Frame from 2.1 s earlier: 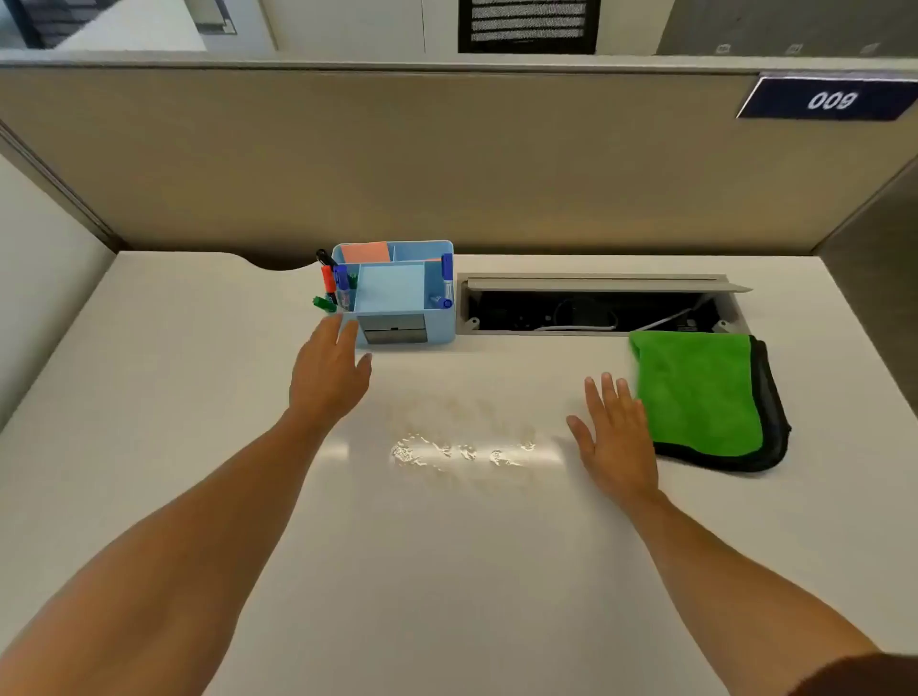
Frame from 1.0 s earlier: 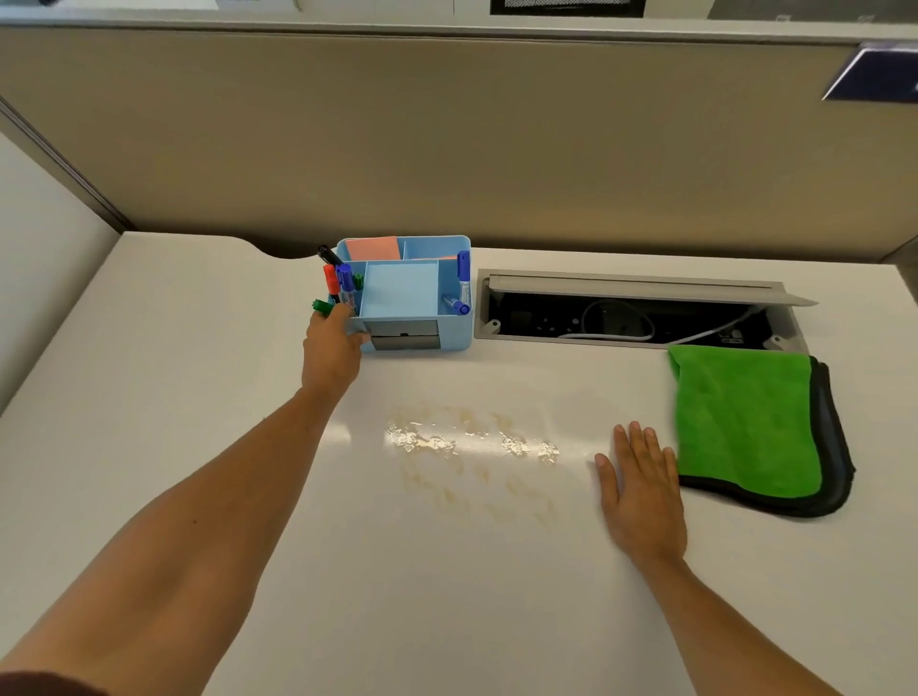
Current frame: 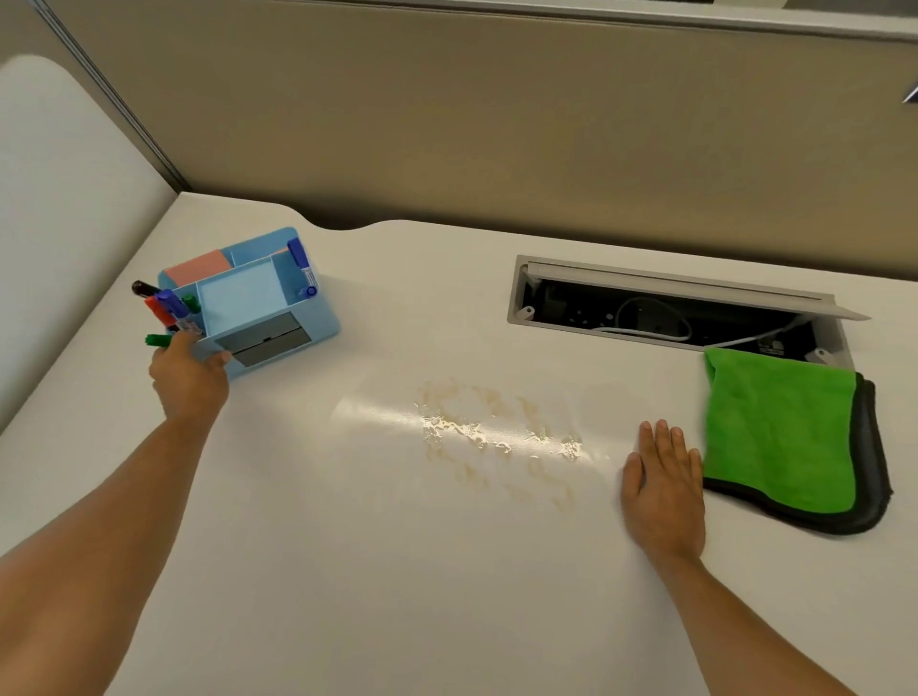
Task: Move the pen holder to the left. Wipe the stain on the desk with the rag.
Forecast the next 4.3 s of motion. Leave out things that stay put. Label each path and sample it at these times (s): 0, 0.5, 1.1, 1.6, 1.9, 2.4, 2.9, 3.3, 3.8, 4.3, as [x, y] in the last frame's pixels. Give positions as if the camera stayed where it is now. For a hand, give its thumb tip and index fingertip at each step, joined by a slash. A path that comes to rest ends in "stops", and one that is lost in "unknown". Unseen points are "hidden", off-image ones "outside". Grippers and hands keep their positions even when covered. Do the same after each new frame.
light blue pen holder: [245, 300] [265, 301] stops
green rag with black trim: [790, 436] [790, 436] [790, 436] [790, 436] [792, 437] [767, 428] [519, 417] [576, 400] [555, 361] [443, 353]
left hand: [225, 352]/[202, 339] [242, 352]/[217, 335] [388, 472]/[366, 443] [381, 475]/[365, 443] stops
right hand: [640, 459]/[650, 429] [643, 459]/[650, 428] [643, 459]/[650, 428] [653, 450]/[670, 421] [718, 460]/[770, 444] [712, 446]/[717, 424] [480, 438]/[478, 403] [541, 417]/[537, 384] [508, 370]/[511, 339] [404, 380]/[397, 350]

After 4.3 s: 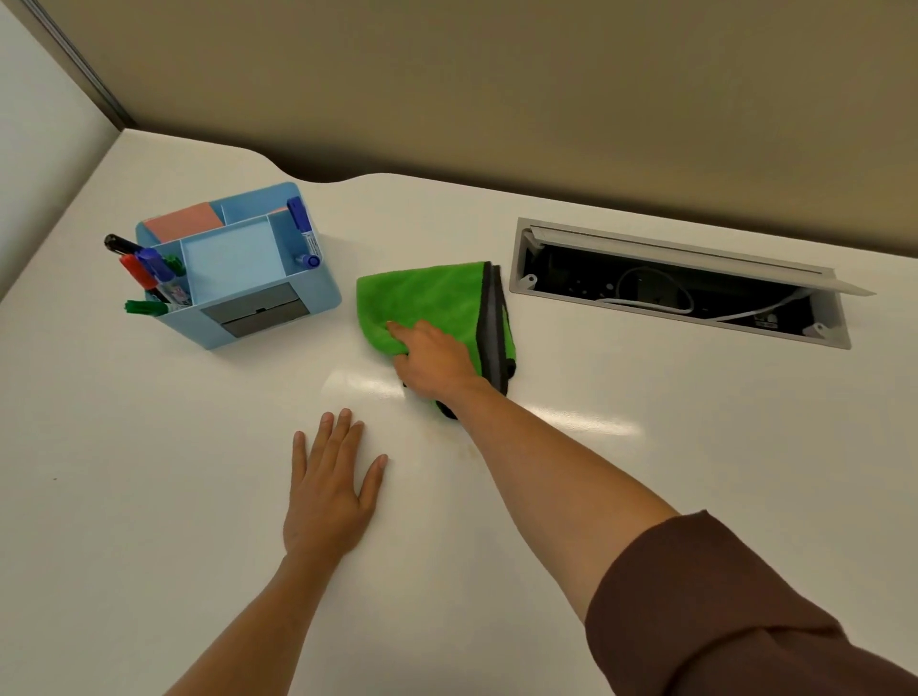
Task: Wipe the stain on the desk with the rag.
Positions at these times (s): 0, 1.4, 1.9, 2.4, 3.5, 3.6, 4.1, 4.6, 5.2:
green rag with black trim: [445, 324] [545, 458] [591, 422] [435, 407] [540, 346] [525, 340] [513, 314] [405, 386] [610, 461]
left hand: [379, 459]/[357, 420] [343, 501]/[327, 458] stops
right hand: [401, 353]/[391, 320] [486, 478]/[490, 430] [537, 425]/[542, 386] [361, 420]/[384, 380] [457, 358]/[466, 324] [447, 357]/[449, 318] [476, 327]/[462, 291] [360, 441]/[349, 402] [559, 470]/[550, 428]

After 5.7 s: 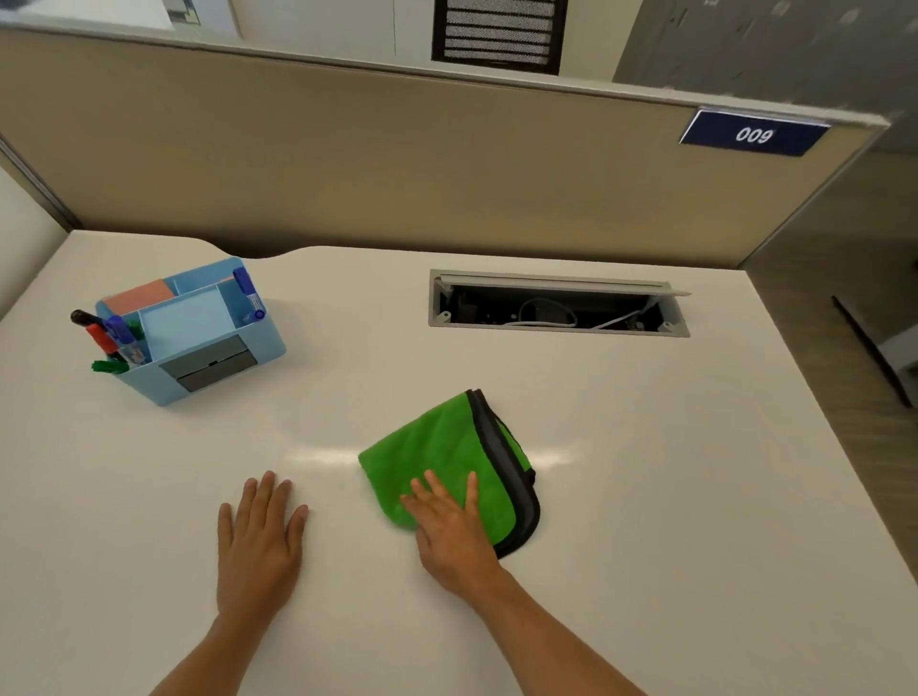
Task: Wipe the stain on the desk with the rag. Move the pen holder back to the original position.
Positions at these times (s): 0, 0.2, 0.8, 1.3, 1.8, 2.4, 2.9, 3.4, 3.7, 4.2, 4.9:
green rag with black trim: [455, 469] [516, 469] [578, 479] [569, 481] [607, 434] [641, 389] [646, 383] stops
left hand: [297, 512]/[283, 484] [357, 501]/[342, 471] [426, 487]/[409, 461] [431, 484]/[410, 462] [431, 484]/[411, 462] [428, 484]/[409, 460] [425, 487]/[410, 460] [425, 485]/[409, 460] [386, 435]/[371, 413] [193, 372]/[143, 347] [194, 363]/[163, 360]
right hand: [424, 521]/[407, 487] [481, 507]/[465, 472] [576, 497]/[605, 473] [579, 492]/[631, 478] [634, 426]/[627, 412] [670, 402]/[679, 397] [660, 393]/[691, 377] [531, 447]/[536, 427] stops

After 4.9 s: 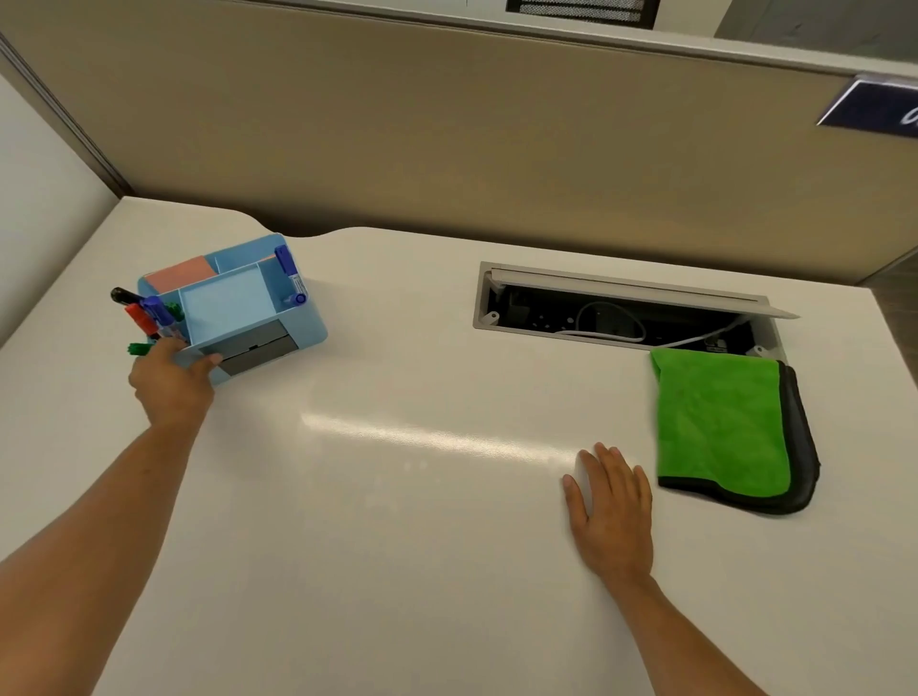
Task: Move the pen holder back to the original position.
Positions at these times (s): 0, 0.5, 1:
light blue pen holder: [231, 307] [334, 279] [408, 284]
left hand: [219, 352]/[190, 346] [311, 323]/[293, 315] [377, 312]/[363, 301]

